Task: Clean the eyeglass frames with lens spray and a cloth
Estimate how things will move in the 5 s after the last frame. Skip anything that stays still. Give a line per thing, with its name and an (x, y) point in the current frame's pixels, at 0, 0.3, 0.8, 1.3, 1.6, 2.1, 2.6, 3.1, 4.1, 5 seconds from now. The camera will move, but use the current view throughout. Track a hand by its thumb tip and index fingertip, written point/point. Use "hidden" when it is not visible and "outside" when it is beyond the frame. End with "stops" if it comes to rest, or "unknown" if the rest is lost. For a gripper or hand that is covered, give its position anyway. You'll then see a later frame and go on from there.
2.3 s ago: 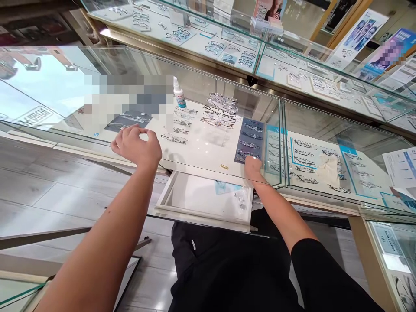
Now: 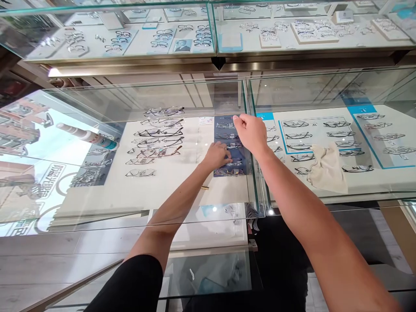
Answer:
two thin-rimmed eyeglasses: (157, 149) (157, 149) (157, 149) (157, 149) (157, 149) (157, 149) (162, 152) (162, 153) (198, 236) (176, 173)
left hand: (231, 158)/(230, 157) (229, 161)/(229, 162) (231, 157)/(230, 158) (229, 172)/(228, 174) (230, 170)/(230, 170) (232, 260)/(226, 257) (156, 158)/(159, 154) (159, 159)/(160, 159) (189, 236)/(193, 237) (177, 175)/(178, 177)

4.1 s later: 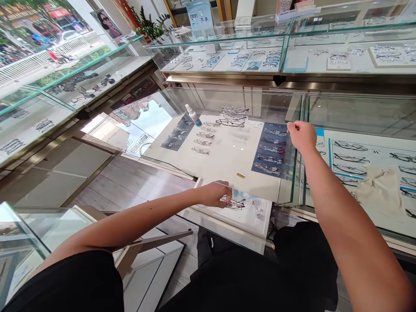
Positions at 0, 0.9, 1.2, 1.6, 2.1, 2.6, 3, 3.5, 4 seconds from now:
two thin-rimmed eyeglasses: (233, 203) (225, 156) (225, 154) stops
two dark-rimmed eyeglasses: (232, 120) (232, 120) (232, 120) (232, 120) (232, 120) (232, 120) (232, 120) (230, 126) (220, 217)
left hand: (224, 203)/(227, 204) (224, 159)/(223, 160) (224, 157)/(224, 155) (228, 155)/(228, 153) (229, 153)/(226, 155) (218, 254)/(223, 254) (231, 125)/(232, 121) (225, 131)/(224, 132) (218, 221)/(218, 218)

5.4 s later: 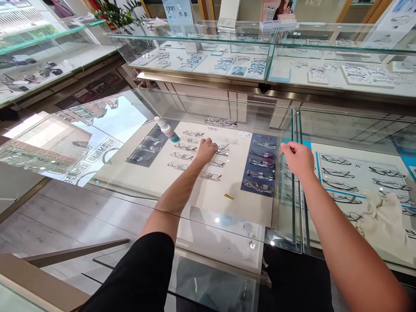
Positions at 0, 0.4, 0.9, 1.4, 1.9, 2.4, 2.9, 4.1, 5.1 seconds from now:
dark-rimmed eyeglasses: (221, 122) (221, 122) (221, 122) (221, 122) (221, 122) (229, 197) (220, 226) (220, 139) (221, 136)

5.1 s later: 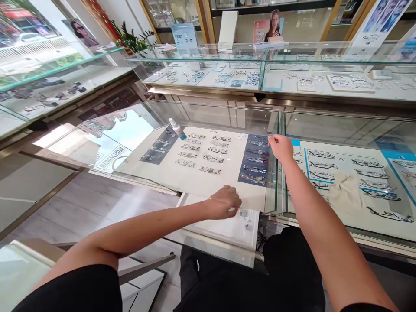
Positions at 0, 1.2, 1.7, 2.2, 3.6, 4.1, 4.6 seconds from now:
white drawer with glass front: hidden (118, 199) (127, 190) (139, 194) (124, 212) stops
left hand: (234, 209)/(233, 210) (201, 205)/(193, 200) (171, 189)/(178, 193) (167, 205)/(172, 207) unknown
right hand: (270, 138)/(270, 147) (270, 144)/(272, 149) (272, 142)/(274, 148) (272, 143)/(274, 148) (229, 182)/(225, 165) stops

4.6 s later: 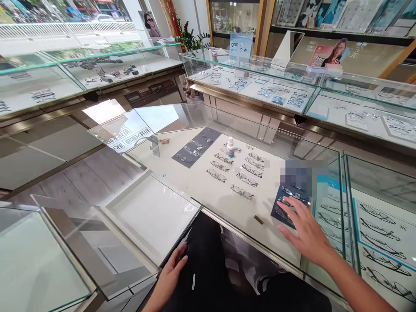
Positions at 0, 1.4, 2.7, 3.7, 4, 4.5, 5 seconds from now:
two wire-rimmed eyeglasses: (218, 171) (218, 169) (188, 273) (270, 201) (270, 202) (270, 204) (261, 200)
left hand: (187, 246)/(187, 240) (215, 172)/(213, 176) (165, 266)/(176, 270) (265, 201)/(264, 199) (264, 198)/(267, 196) (265, 201)/(261, 205) (204, 288)/(182, 291)
right hand: (279, 227)/(276, 203) (281, 223)/(280, 204) (318, 207)/(315, 204) (335, 202)/(332, 206) stops

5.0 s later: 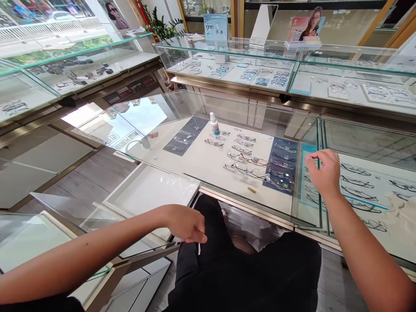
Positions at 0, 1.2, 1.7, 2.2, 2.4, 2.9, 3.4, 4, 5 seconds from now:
bunch of three eyeglasses: (217, 138) (218, 137) (221, 135) (215, 140) (212, 142) (173, 184) (210, 167) (264, 142) (262, 143)
left hand: (203, 240)/(184, 243) (213, 141)/(215, 141) (217, 141)/(215, 139) unknown
right hand: (308, 158)/(307, 161) (305, 162)/(309, 163) (303, 163)/(305, 162) (302, 162)/(307, 162) (301, 160)/(307, 162) (302, 160)/(306, 162) (300, 161)/(304, 160) (300, 158)/(302, 159) (301, 158)/(302, 158)

